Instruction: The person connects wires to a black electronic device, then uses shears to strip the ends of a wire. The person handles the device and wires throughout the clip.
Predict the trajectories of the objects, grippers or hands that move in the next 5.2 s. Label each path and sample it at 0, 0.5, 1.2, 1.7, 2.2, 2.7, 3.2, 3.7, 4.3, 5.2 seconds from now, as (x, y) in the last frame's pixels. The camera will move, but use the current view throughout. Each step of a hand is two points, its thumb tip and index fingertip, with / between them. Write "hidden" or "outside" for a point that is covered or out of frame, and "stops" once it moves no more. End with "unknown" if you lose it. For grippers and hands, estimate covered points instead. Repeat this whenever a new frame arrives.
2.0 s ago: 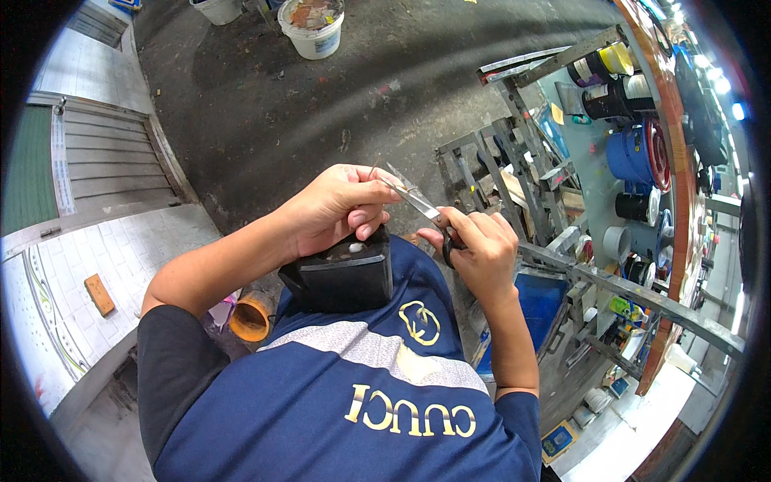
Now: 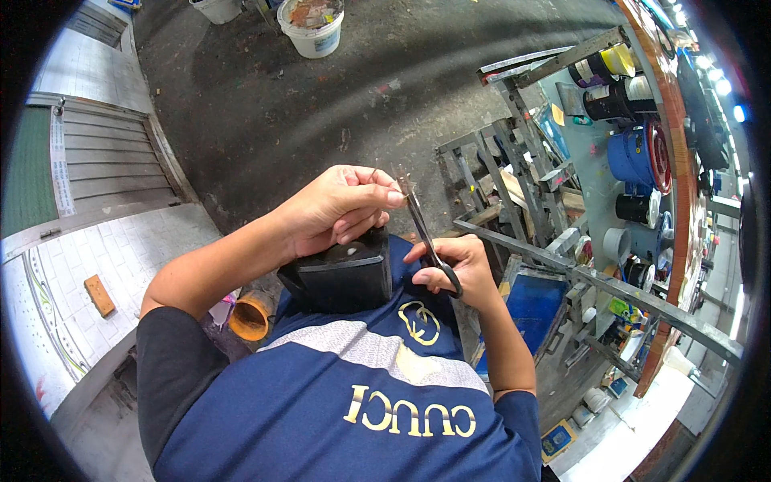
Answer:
black-handled scissors: (425, 236) (426, 243) (429, 232) (432, 228) (429, 243) (429, 240) (431, 232) (435, 230) (425, 247) (517, 167)
thin pale wire: (396, 184) (392, 182) (393, 186) (394, 187) (397, 190) (397, 189) (398, 195) (397, 194) (399, 198) (402, 204)
left hand: (397, 193)/(392, 203) (391, 192)/(392, 196) (386, 200)/(391, 197) (388, 198)/(394, 197) (397, 199)/(394, 205) (396, 197)/(392, 206) (390, 201)/(397, 203) (387, 203)/(398, 207) (395, 205)/(394, 214) (410, 219)/(396, 230)
right hand: (409, 280)/(409, 262) (400, 270)/(413, 236) (412, 257)/(433, 228) (419, 253)/(441, 225) (411, 286)/(417, 258) (424, 288)/(412, 272) (412, 262)/(432, 226) (422, 252)/(443, 220) (405, 296)/(403, 270) (479, 175)/(497, 167)

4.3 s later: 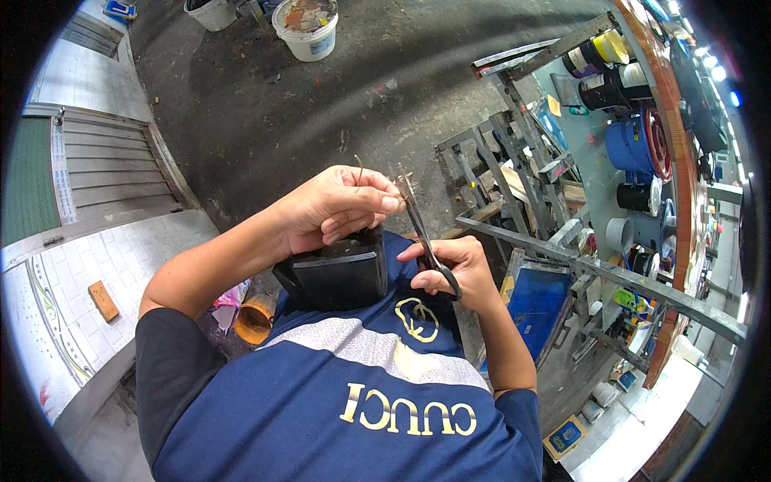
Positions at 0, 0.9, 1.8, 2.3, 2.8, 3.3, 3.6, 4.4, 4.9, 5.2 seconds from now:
black-handled scissors: (424, 239) (513, 154) (447, 207) (443, 219) (443, 221) (444, 222) (443, 222) (443, 220) (440, 227) (429, 249)
thin pale wire: (395, 189) (398, 195) (395, 211) (393, 215) (391, 218) (389, 223) (389, 224) (386, 225) (383, 227) (378, 234)
left hand: (391, 196)/(391, 205) (407, 209)/(393, 222) (401, 194)/(408, 204) (399, 201)/(404, 197) (401, 203)/(405, 198) (400, 203)/(412, 198) (400, 205)/(413, 201) (401, 205)/(409, 201) (396, 210)/(404, 207) (402, 216)/(403, 214)
right hand: (405, 288)/(403, 263) (474, 165)/(492, 156) (422, 239)/(438, 184) (430, 250)/(442, 207) (430, 249)/(446, 213) (433, 246)/(449, 211) (433, 245)/(449, 213) (434, 239)/(452, 208) (429, 246)/(446, 220) (403, 286)/(411, 259)

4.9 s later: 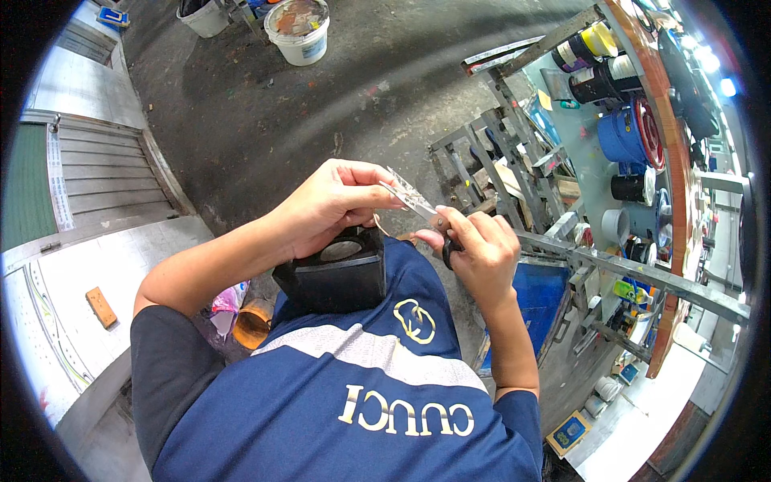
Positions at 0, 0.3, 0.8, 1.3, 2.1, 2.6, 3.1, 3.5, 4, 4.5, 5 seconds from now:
black boxy electronic device: (334, 272) (334, 274) (335, 274) (337, 275) (340, 276) (345, 278) (341, 279) (334, 264) (351, 260) (298, 232) (121, 170)
black-handled scissors: (435, 218) (425, 240) (432, 225) (439, 223) (429, 244) (488, 194) (573, 203) (586, 195) (681, 206) hidden hidden
thin pale wire: (378, 218) (373, 224) (379, 220) (384, 221) (386, 226) (399, 227) (386, 228) (396, 199) (397, 191) (288, 124) (120, 104)
left hand: (391, 200)/(399, 197) (397, 205)/(398, 204) (393, 197)/(399, 201) (395, 201)/(407, 206) (403, 207)/(402, 212) (413, 215)/(405, 219) (402, 210)/(399, 213) (369, 177)/(364, 184) (359, 152)/(372, 168) (301, 132)/(306, 150) (123, 109)/(128, 117)
right hand: (424, 238)/(441, 210) (400, 278)/(407, 251) (413, 253)/(432, 219) (432, 241)/(448, 212) (402, 285)/(411, 254) (431, 228)/(453, 201) (527, 190)/(550, 182) (572, 196)/(590, 171) (692, 191)/(701, 190) (412, 85)/(396, 65) (134, 81)/(117, 88)

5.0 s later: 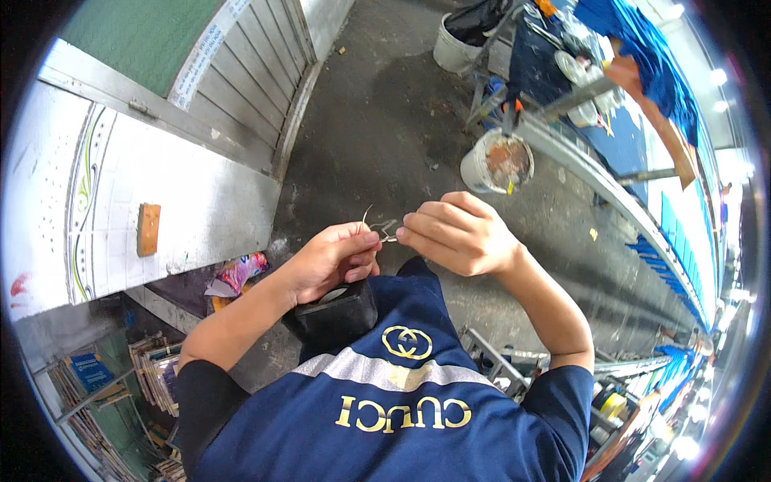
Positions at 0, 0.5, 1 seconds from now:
black boxy electronic device: (334, 316) (328, 92) outside
thin pale wire: (382, 230) (363, 50) outside
left hand: (377, 232)/(374, 248) (354, 48)/(354, 61) outside
right hand: (419, 243)/(402, 232) (395, 54)/(379, 37) outside

